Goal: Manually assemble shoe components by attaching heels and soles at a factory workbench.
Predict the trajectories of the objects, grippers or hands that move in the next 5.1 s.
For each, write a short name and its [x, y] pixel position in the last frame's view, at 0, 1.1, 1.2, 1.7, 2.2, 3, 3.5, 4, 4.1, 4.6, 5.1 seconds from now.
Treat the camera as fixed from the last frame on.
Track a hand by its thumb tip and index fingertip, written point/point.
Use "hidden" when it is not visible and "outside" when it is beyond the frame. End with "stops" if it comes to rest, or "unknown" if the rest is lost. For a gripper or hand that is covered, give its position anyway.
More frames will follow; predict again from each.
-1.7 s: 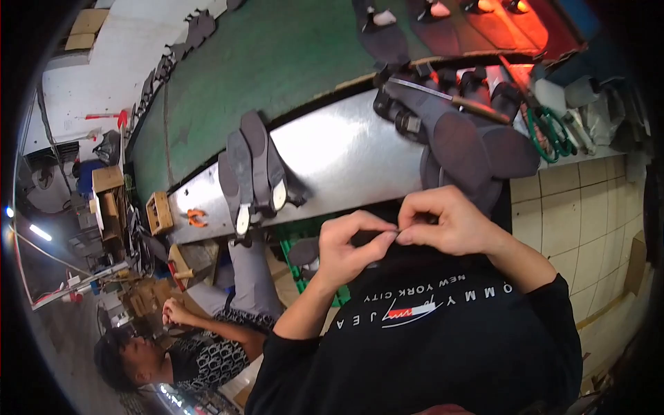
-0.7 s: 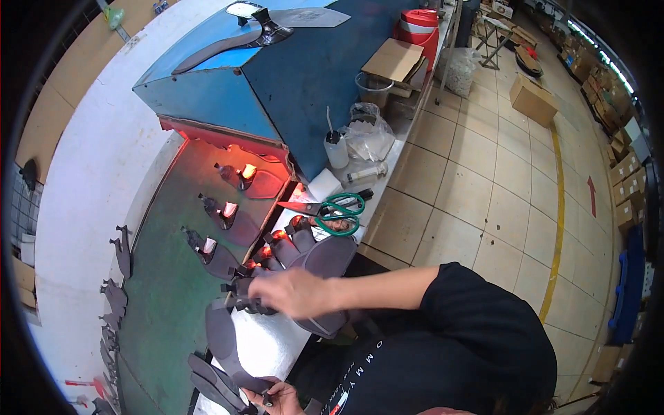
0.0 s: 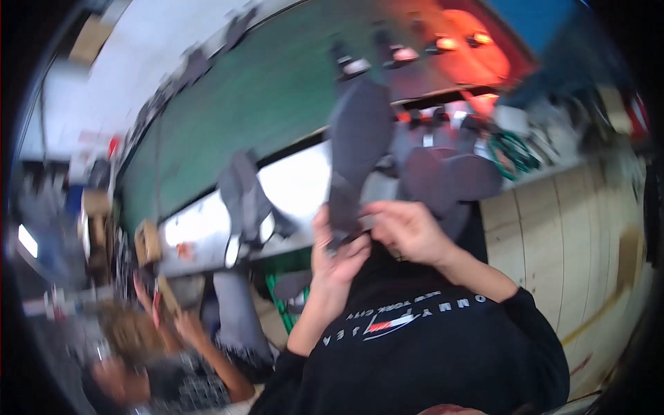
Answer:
thin metal tool with wooden handle: [371, 230] [355, 242] [354, 248] [355, 237] [359, 287] [345, 232] [388, 156] [362, 169] [363, 175] [352, 221] [344, 229]
black sole with heel attached: [353, 156] [409, 187] [408, 179] [324, 148] [369, 150] [359, 164] [222, 204] stops
black sole with heel attached: [294, 284] [294, 284] [294, 284] [294, 284] [294, 284] [294, 284] [294, 284] [294, 284] [281, 289] [274, 300] [290, 288]
left hand: [317, 208]/[339, 209] [278, 212]/[330, 222] [277, 209]/[327, 220] [284, 214]/[326, 213] [287, 198]/[335, 193] [318, 202]/[334, 216] [182, 282]/[175, 279] [306, 287]/[299, 279] [316, 286]/[307, 272] [289, 279]/[287, 265] [295, 256]/[313, 244]
right hand: [380, 219]/[360, 215] [369, 247]/[364, 242] [369, 254]/[365, 250] [364, 242]/[366, 240] [375, 285]/[373, 285] [339, 237]/[322, 222] [382, 180]/[373, 155] [364, 184]/[351, 173] [365, 188]/[352, 178] [357, 229]/[344, 225] [349, 234]/[331, 222]

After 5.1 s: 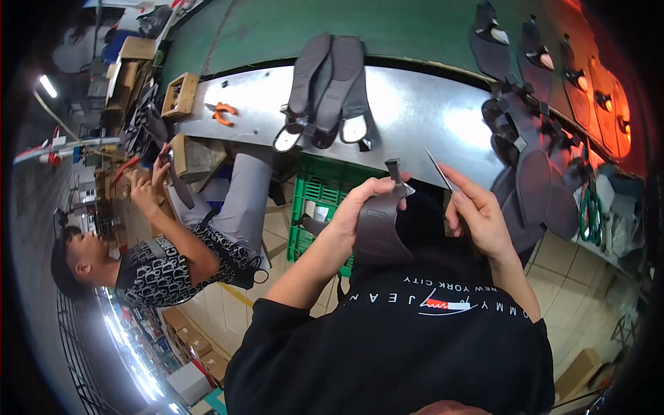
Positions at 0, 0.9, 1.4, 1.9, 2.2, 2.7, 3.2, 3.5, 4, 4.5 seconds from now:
thin metal tool with wooden handle: [449, 184] [455, 209] [458, 214] [454, 226] [463, 216] [517, 180] [511, 176] [496, 177] [471, 189] [414, 214]
black sole with heel attached: [381, 223] [432, 235] [439, 242] [439, 245] [444, 241] [384, 188] [274, 97] stops
black sole with heel attached: [314, 225] [314, 225] [314, 225] [314, 225] [314, 225] [314, 225] [314, 225] [314, 225] [329, 222] [374, 219]
left hand: [386, 181]/[404, 176] [448, 232]/[452, 190] [444, 249]/[452, 226] [446, 243]/[453, 231] [446, 247]/[456, 230] [364, 124]/[360, 109] [282, 130]/[271, 126] [277, 202]/[268, 200] [295, 210]/[289, 207] [380, 172]/[371, 152]
right hand: [456, 194]/[440, 168] [459, 219]/[452, 181] [464, 223]/[452, 197] [461, 234]/[451, 201] [468, 225]/[454, 199] [520, 182]/[507, 153] [513, 178]/[501, 158] [497, 178]/[486, 159] [473, 190]/[456, 180] [399, 240]/[406, 233]

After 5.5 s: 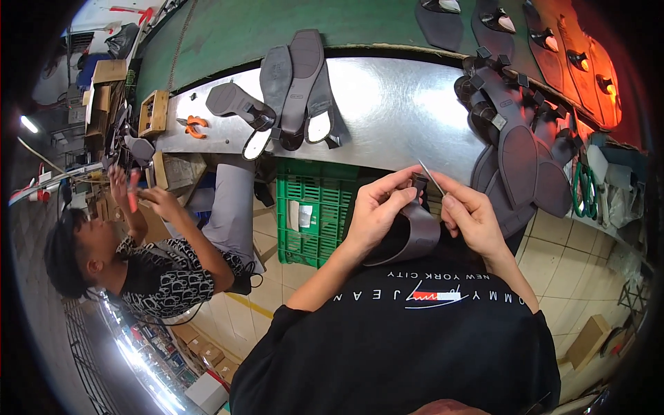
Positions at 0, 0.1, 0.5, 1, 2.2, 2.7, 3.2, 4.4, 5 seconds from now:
thin metal tool with wooden handle: [440, 189] [438, 192] [434, 194] [431, 204] [490, 177] [496, 158] [564, 130] [546, 129] [546, 129]
black sole with heel attached: [415, 228] [416, 229] [414, 229] [402, 232] [390, 210] [247, 88] [255, 76] stops
dark insole with glossy heel: [440, 21] [440, 21] [440, 21] [440, 21] [440, 21] [440, 21] [440, 21] [465, 154] [439, 175]
black rubber outsole: outside outside outside outside outside outside outside [515, 74] [510, 165]
left hand: [410, 192]/[418, 170] [412, 192]/[419, 171] [410, 187]/[420, 173] [405, 183]/[421, 184] [379, 191]/[387, 155] [234, 128]/[219, 125] outside [464, 123]/[461, 94] [429, 148]/[435, 130]
right hand: [446, 199]/[431, 173] [442, 202]/[427, 175] [439, 204]/[424, 176] [436, 211]/[421, 180] [493, 170]/[477, 145] [497, 160]/[482, 135] [561, 143]/[563, 123] [561, 150]/[550, 114] [502, 188]/[527, 168]

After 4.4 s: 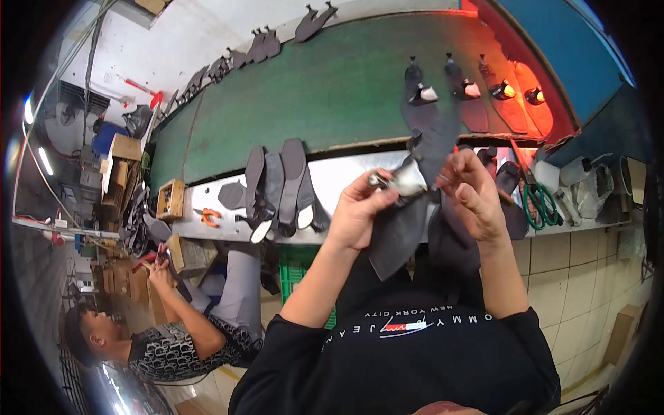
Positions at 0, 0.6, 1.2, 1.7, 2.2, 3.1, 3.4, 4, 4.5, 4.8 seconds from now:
dark insole with glossy heel: [402, 218] [386, 238] [387, 239] [387, 244] [386, 245] [391, 249] stops
black rubber outsole: [440, 140] [451, 216] [426, 238] [418, 242] [416, 245] [405, 264] [405, 265] [411, 259] stops
left hand: [392, 195]/[387, 175] [373, 220]/[377, 206] [369, 231]/[374, 209] [373, 237]/[372, 215] [374, 242]/[375, 217] [371, 262]/[382, 242] [375, 266]/[389, 248] [374, 253]/[390, 225] [380, 252]/[387, 223] [381, 252]/[388, 225]
right hand: [460, 185]/[451, 162] [427, 233]/[449, 211] [418, 253]/[419, 216] [413, 256]/[410, 225] [416, 256]/[409, 226] [413, 264]/[404, 238] [412, 266]/[403, 241] [412, 256]/[407, 247] [409, 264]/[401, 252] [406, 273]/[405, 255]

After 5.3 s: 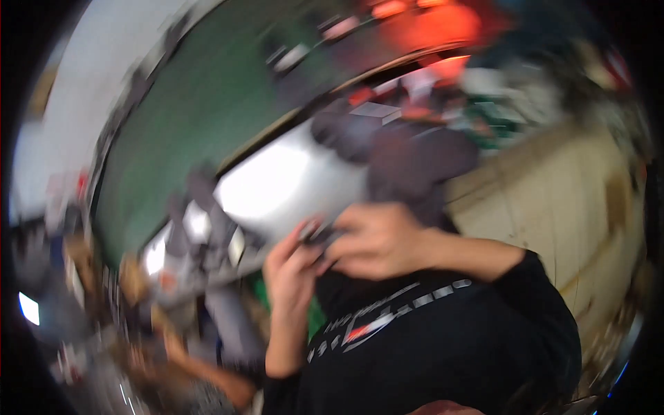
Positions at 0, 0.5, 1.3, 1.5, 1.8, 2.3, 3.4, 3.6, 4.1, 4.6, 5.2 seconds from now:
thin metal tool with wooden handle: [381, 118] [381, 118] [381, 118] [381, 118] [381, 118] [381, 118] [353, 180] [316, 250] [307, 217] [312, 240] [302, 251]
dark insole with glossy heel: [322, 237] [288, 237] [345, 237] [343, 237] [344, 236] [340, 238] [291, 185] [304, 176] [312, 176] [344, 169] [343, 184]
black rubber outsole: [330, 239] [292, 241] [360, 234] [360, 234] [360, 233] [358, 238] [292, 168] [305, 155] [313, 152] [360, 141] [363, 157]
left hand: [309, 254]/[307, 221] [288, 236]/[297, 219] [320, 242]/[330, 227] [326, 245]/[332, 229] [330, 241]/[331, 231] [333, 240]/[326, 240] [256, 231]/[268, 218] [259, 228]/[272, 219] [261, 232]/[279, 226] [233, 248]/[276, 240] [207, 284]/[270, 245]
right hand: [345, 267]/[338, 257] [332, 252]/[331, 233] [353, 242]/[357, 239] [353, 245]/[358, 238] [351, 243]/[350, 232] [348, 242]/[348, 233] [371, 188]/[343, 168] [337, 249]/[302, 212] [324, 226]/[304, 222] [321, 244]/[306, 226] [327, 249]/[313, 247]

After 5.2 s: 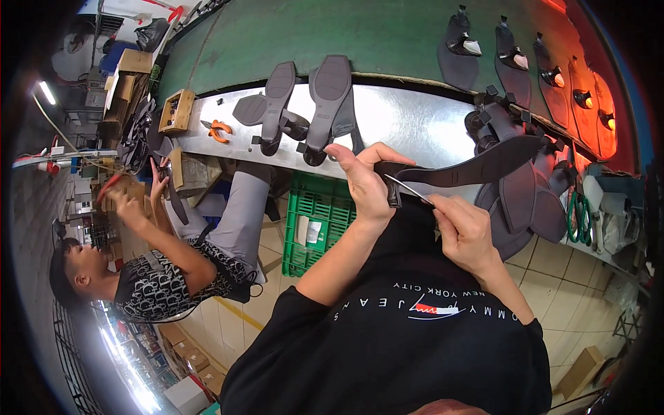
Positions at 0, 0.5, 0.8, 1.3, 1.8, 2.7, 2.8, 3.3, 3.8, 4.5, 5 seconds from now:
thin metal tool with wooden handle: [420, 196] [430, 193] [426, 192] [426, 209] [431, 176] [528, 137] [534, 141] [531, 139] [539, 154] [550, 156] [550, 156]
dark insole with glossy heel: [456, 174] [408, 107] [420, 131] [428, 139] [432, 147] [288, 99] stops
black rubber outsole: [479, 169] [410, 81] [428, 114] [438, 122] [437, 129] [294, 83] stops
dark insole with glossy heel: [459, 62] [459, 62] [459, 62] [459, 62] [459, 62] [459, 62] [459, 62] [445, 61] [431, 61] [448, 207] [446, 203]
black rubber outsole: [459, 25] [459, 25] [459, 25] [459, 25] [459, 25] [459, 25] [459, 25] [459, 25] outside [489, 198] [479, 214]
left hand: [322, 150]/[403, 168] [365, 126]/[405, 155] [368, 129]/[425, 158] [389, 127]/[428, 157] [420, 151]/[433, 172] [229, 113]/[217, 109] [261, 100]/[244, 87] [455, 50]/[436, 30] [430, 38]/[421, 29] [434, 198]/[440, 172] [436, 201]/[443, 174]
right hand: [440, 212]/[434, 200] [445, 210]/[443, 201] [442, 210]/[441, 204] [441, 229]/[437, 224] [423, 207]/[425, 169] [529, 162]/[524, 138] [538, 161]/[535, 141] [534, 162]/[538, 145] [531, 172]/[536, 161] [478, 233]/[501, 205] [470, 236]/[480, 202]

